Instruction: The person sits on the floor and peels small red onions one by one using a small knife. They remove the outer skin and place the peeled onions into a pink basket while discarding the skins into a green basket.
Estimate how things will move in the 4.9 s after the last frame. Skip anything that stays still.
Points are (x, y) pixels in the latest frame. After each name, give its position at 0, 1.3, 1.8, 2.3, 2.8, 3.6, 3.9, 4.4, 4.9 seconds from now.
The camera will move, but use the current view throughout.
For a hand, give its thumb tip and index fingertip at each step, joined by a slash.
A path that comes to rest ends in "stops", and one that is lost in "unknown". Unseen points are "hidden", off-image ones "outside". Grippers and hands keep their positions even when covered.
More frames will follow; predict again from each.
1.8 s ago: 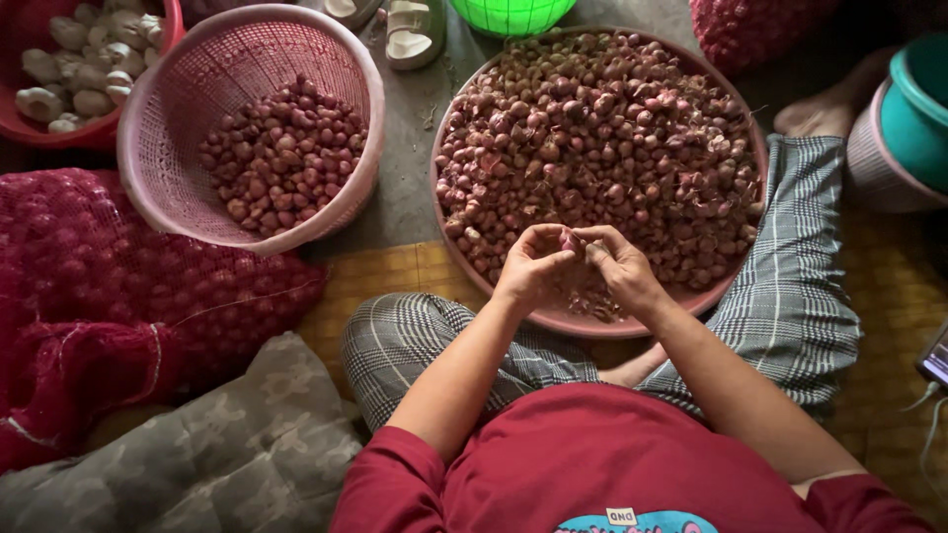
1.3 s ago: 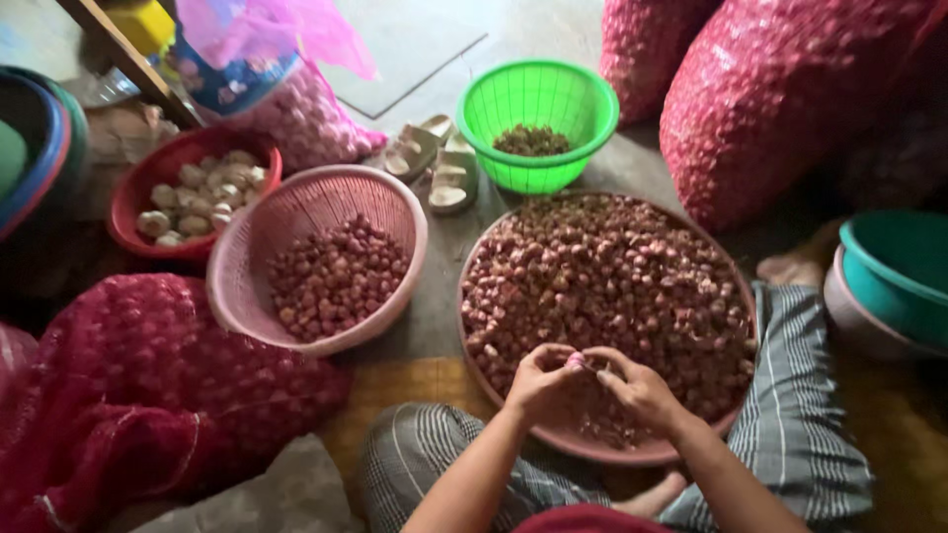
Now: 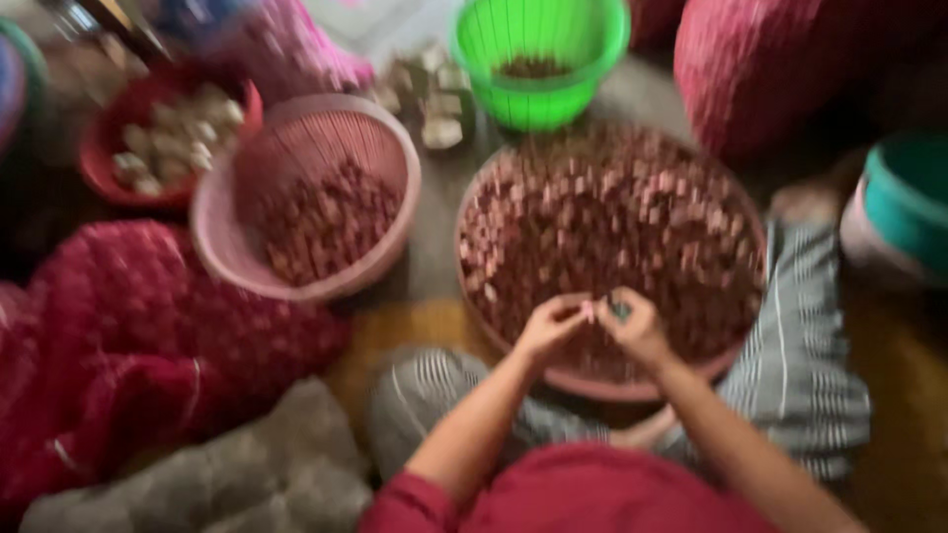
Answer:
small knife with teal handle: (618, 308) (571, 331) (599, 318) (595, 313) (602, 308) (560, 336) (591, 314) (579, 308) (573, 305)
left hand: (587, 311)/(591, 298) (537, 302)/(537, 297) (570, 319)/(572, 314) (571, 314)/(568, 309) (575, 312)/(573, 310) (535, 296)/(531, 301) (565, 315)/(567, 315) (562, 306)/(565, 299) (566, 301)/(565, 298)
right hand: (600, 308)/(605, 312) (571, 341)/(571, 326) (583, 319)/(586, 319) (580, 313)/(582, 309) (585, 312)/(587, 310) (559, 348)/(560, 332) (577, 321)/(574, 317) (582, 313)/(574, 301) (579, 310)/(576, 298)

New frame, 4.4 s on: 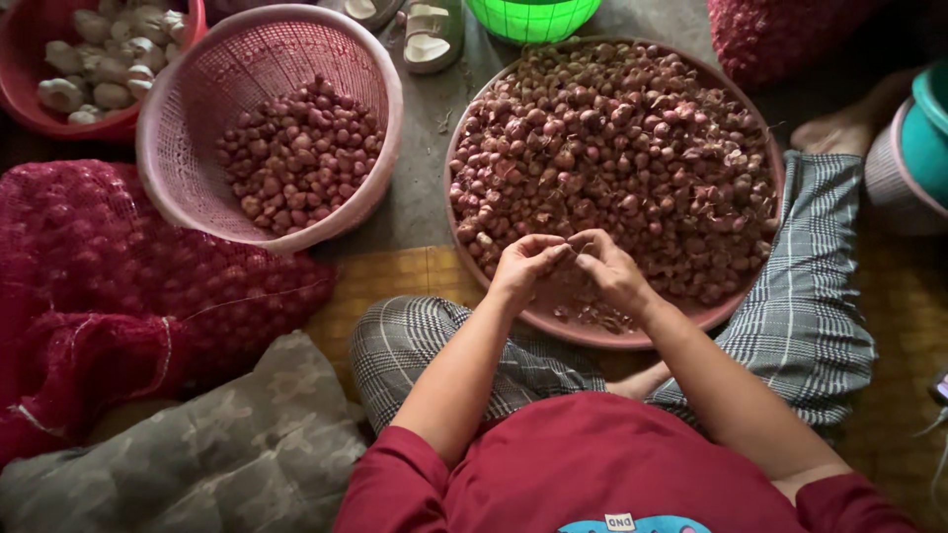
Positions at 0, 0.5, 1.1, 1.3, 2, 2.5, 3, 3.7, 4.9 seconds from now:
small knife with teal handle: (578, 250) (571, 247) (624, 249) (639, 249) (612, 259) (625, 250) (615, 249) (612, 249) (635, 199)
left hand: (558, 247)/(562, 240) (563, 242)/(562, 238) (498, 184)/(474, 165) (407, 125)/(327, 87) (588, 272)/(586, 263) (576, 255)/(575, 250) (580, 258)/(580, 256) (579, 254)/(579, 245) (566, 251)/(568, 249)
right hand: (581, 256)/(572, 242) (577, 252)/(574, 239) (605, 230)/(597, 229) (625, 256)/(628, 248) (594, 263)/(596, 265) (601, 253)/(604, 236) (592, 247)/(591, 249) (591, 249)/(590, 248) (620, 206)/(637, 195)

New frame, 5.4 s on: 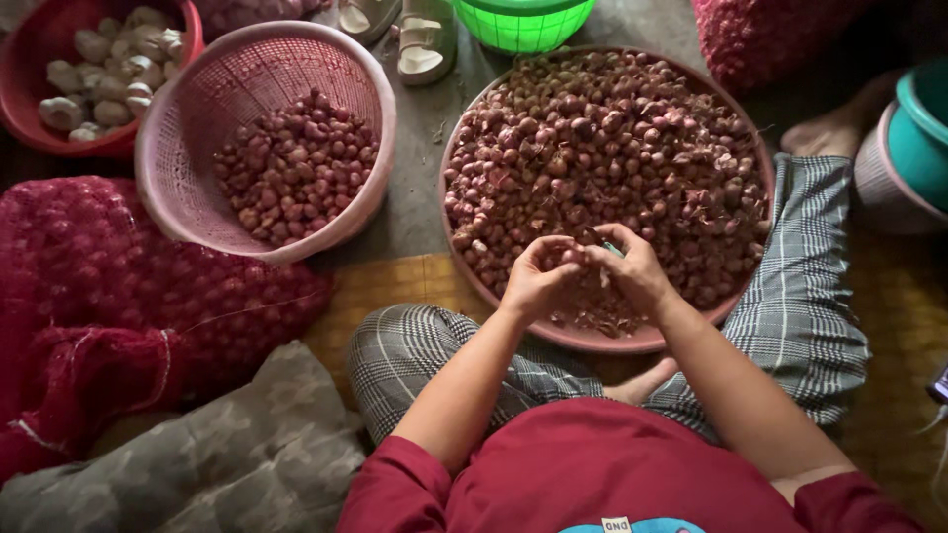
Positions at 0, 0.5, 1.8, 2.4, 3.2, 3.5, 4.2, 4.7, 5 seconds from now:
small knife with teal handle: (612, 249) (611, 265) (611, 253) (619, 256) (601, 268) (599, 260) (597, 264) (596, 266) (609, 269)
left hand: (572, 265)/(569, 242) (572, 261)/(572, 240) (567, 254)/(573, 244) (571, 254)/(583, 256) (563, 247)/(566, 247) (563, 250)/(563, 249) (569, 255)/(565, 254) (562, 253)/(566, 245) (567, 259)/(577, 257)
right hand: (586, 252)/(585, 241) (606, 248)/(594, 235) (590, 248)/(587, 254) (596, 257)/(589, 259) (603, 261)/(590, 239) (602, 255)/(587, 244) (602, 261)/(590, 253) (600, 258)/(586, 249) (588, 275)/(587, 271)

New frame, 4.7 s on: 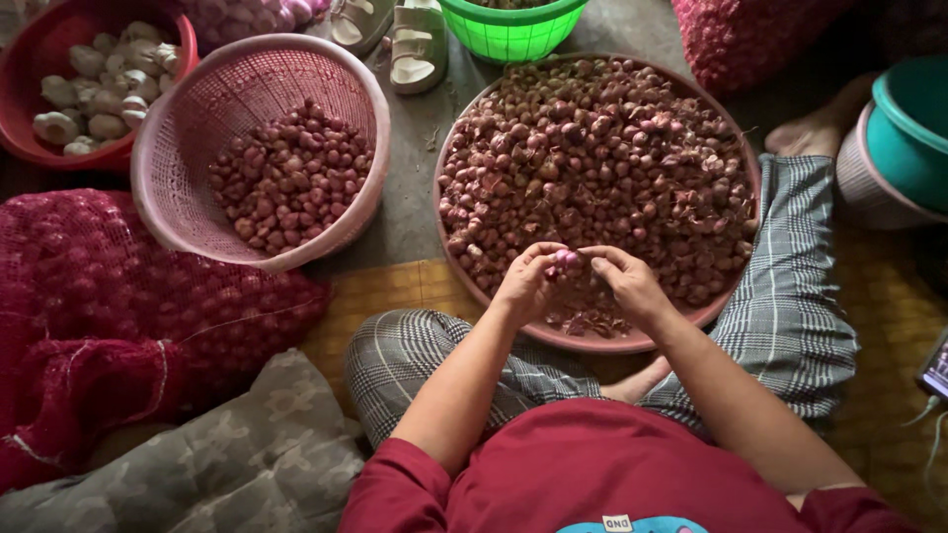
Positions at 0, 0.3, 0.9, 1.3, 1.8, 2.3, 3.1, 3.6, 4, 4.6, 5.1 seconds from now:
small knife with teal handle: (590, 268) (603, 270) (656, 210) (607, 248) (607, 252) (581, 264) (610, 260) (619, 256) (610, 268) (616, 262) (611, 267)
small red onion: hidden hidden hidden (575, 251) (577, 257) (571, 258) (582, 254) (584, 263) (586, 259) (578, 259) (576, 272)
left hand: (556, 256)/(560, 248) (562, 262)/(571, 260) (564, 265)/(567, 262) (573, 257)/(573, 248) (575, 265)/(570, 256) (573, 264)/(565, 257) (575, 260)/(575, 253) (573, 261)/(577, 257) (577, 265)/(580, 258) (569, 257)/(578, 256) (569, 256)/(580, 258)
right hand: (594, 260)/(580, 252) (582, 276)/(581, 273) (631, 211)/(642, 207) (585, 250)/(585, 246) (588, 257)/(589, 243) (588, 270)/(581, 253) (593, 264)/(591, 253) (598, 257)/(600, 261) (591, 268)/(592, 256) (592, 268)/(594, 246) (594, 268)/(594, 245)

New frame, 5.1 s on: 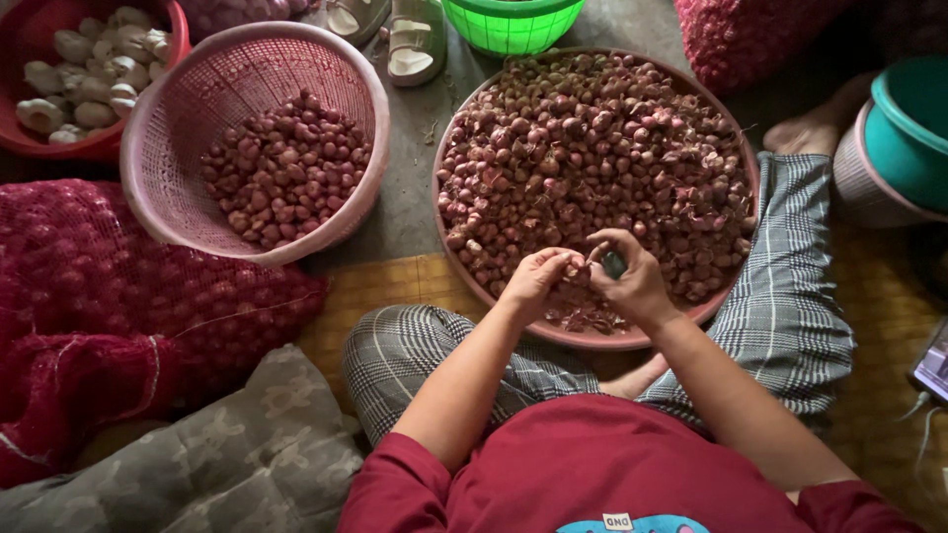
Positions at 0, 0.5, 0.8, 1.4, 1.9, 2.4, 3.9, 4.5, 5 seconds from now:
small knife with teal handle: (610, 264) (611, 279) (614, 280) (606, 253) (608, 256) (576, 261) (610, 259) (594, 257) hidden
small red onion: (575, 268) (570, 252) (570, 250) (571, 255) (574, 264) (554, 247) (576, 255) (568, 247) (571, 248)
left hand: (568, 251)/(578, 254) (564, 243)/(568, 242) (562, 245)/(568, 242) (561, 249)/(567, 249) (563, 255)/(572, 262) (546, 241)/(552, 244) (565, 252)/(571, 245) stops
right hand: (593, 264)/(593, 241) (602, 254)/(586, 241) (600, 253)/(580, 242) (590, 260)/(583, 240) (591, 258)/(592, 256) (580, 269)/(568, 248) (611, 242)/(599, 228) (590, 258)/(582, 234) (596, 245)/(583, 235)

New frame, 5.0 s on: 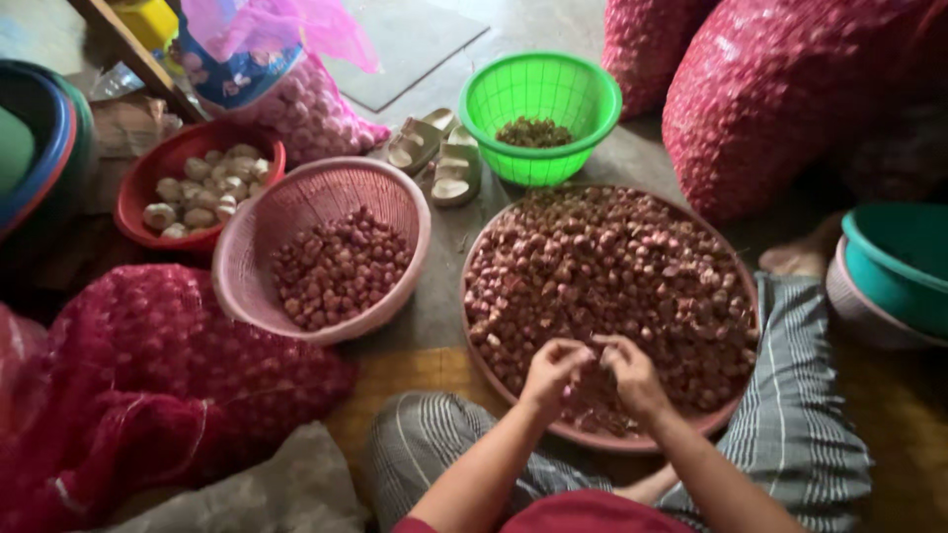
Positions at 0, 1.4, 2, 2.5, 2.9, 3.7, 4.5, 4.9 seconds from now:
small knife with teal handle: hidden (623, 374) (607, 379) (591, 367) (600, 368) (622, 377) (649, 347) (631, 362)
small red onion: hidden (599, 372) (586, 359) (582, 361) (591, 364) (599, 380) hidden hidden
left hand: (581, 354)/(580, 352) (598, 376)/(596, 368) (571, 361)/(572, 355) (577, 366)/(574, 364) (584, 364)/(581, 365) (591, 384)/(589, 380) (588, 378)/(589, 376) (603, 368)/(603, 363)
right hand: (610, 352)/(598, 343) (604, 375)/(600, 374) (610, 371)/(596, 354) (596, 376)/(593, 364) (603, 377)/(601, 364) (605, 374)/(607, 378) (638, 342)/(649, 334) (613, 359)/(614, 360)

